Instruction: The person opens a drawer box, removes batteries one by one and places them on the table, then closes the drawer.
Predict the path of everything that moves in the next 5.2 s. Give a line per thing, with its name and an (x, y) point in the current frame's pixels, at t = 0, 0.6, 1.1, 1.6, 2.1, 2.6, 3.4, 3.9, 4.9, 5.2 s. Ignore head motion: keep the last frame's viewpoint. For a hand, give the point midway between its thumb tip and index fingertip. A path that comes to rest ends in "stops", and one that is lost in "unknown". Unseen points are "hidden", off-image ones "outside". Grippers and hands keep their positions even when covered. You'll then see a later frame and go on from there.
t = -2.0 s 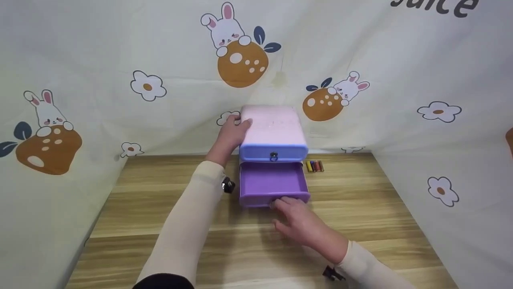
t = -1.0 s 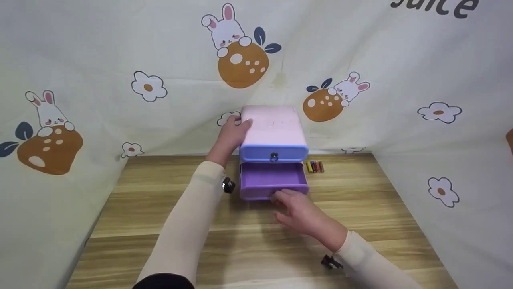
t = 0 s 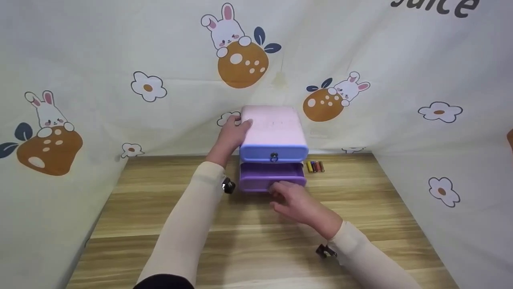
right hand: (267, 202) (268, 196) (267, 191) (266, 189) (265, 186) (265, 186) (269, 195) (264, 200) stops

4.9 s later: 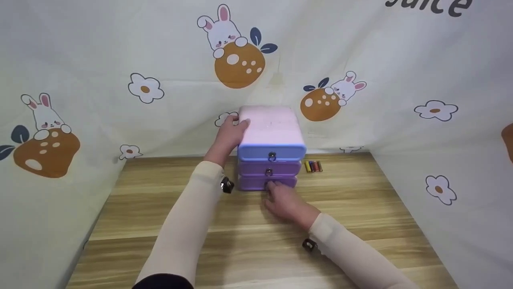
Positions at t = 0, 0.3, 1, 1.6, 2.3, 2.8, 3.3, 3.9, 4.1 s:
purple plastic drawer: (267, 184) (267, 184) (267, 186) (267, 188) (268, 190) (268, 191) (268, 192) stops
right hand: (263, 198) (263, 198) (266, 196) (267, 198) (268, 204) (269, 206) (269, 210) (270, 213) (269, 215)

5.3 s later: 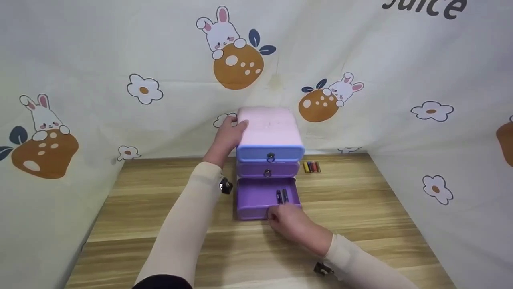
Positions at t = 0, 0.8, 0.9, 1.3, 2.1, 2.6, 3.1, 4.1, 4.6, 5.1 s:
right hand: (270, 224) (270, 231) (271, 232) (271, 235) (271, 239) (273, 235) (270, 211) (274, 204) (273, 205) (276, 203)

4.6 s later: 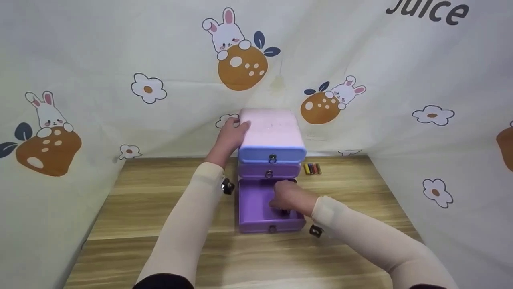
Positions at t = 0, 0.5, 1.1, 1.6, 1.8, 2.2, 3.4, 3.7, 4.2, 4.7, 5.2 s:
black and gold battery: (283, 212) hidden hidden hidden (274, 201) (275, 200) (288, 194) (292, 193) (302, 191) (309, 183) (319, 175)
right hand: (274, 206) (277, 204) (275, 202) (274, 204) (273, 205) (273, 204) (282, 196) (286, 195) (293, 190) (302, 183) (311, 175)

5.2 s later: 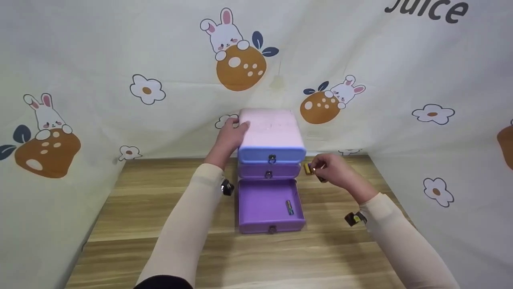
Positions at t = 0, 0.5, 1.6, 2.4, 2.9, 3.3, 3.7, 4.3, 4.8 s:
black and gold battery: (318, 175) (325, 169) (329, 164) (328, 163) (327, 162) (326, 163) (325, 164) stops
right hand: (311, 175) (317, 167) (323, 161) (322, 160) (322, 160) (321, 161) stops

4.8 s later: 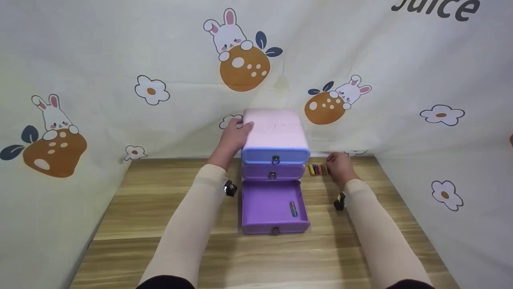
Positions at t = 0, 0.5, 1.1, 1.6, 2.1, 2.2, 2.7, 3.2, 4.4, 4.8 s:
right hand: (323, 165) (324, 167) (324, 167) (329, 165) (326, 167) (324, 169) (309, 180) (293, 192) (284, 208) (285, 209)

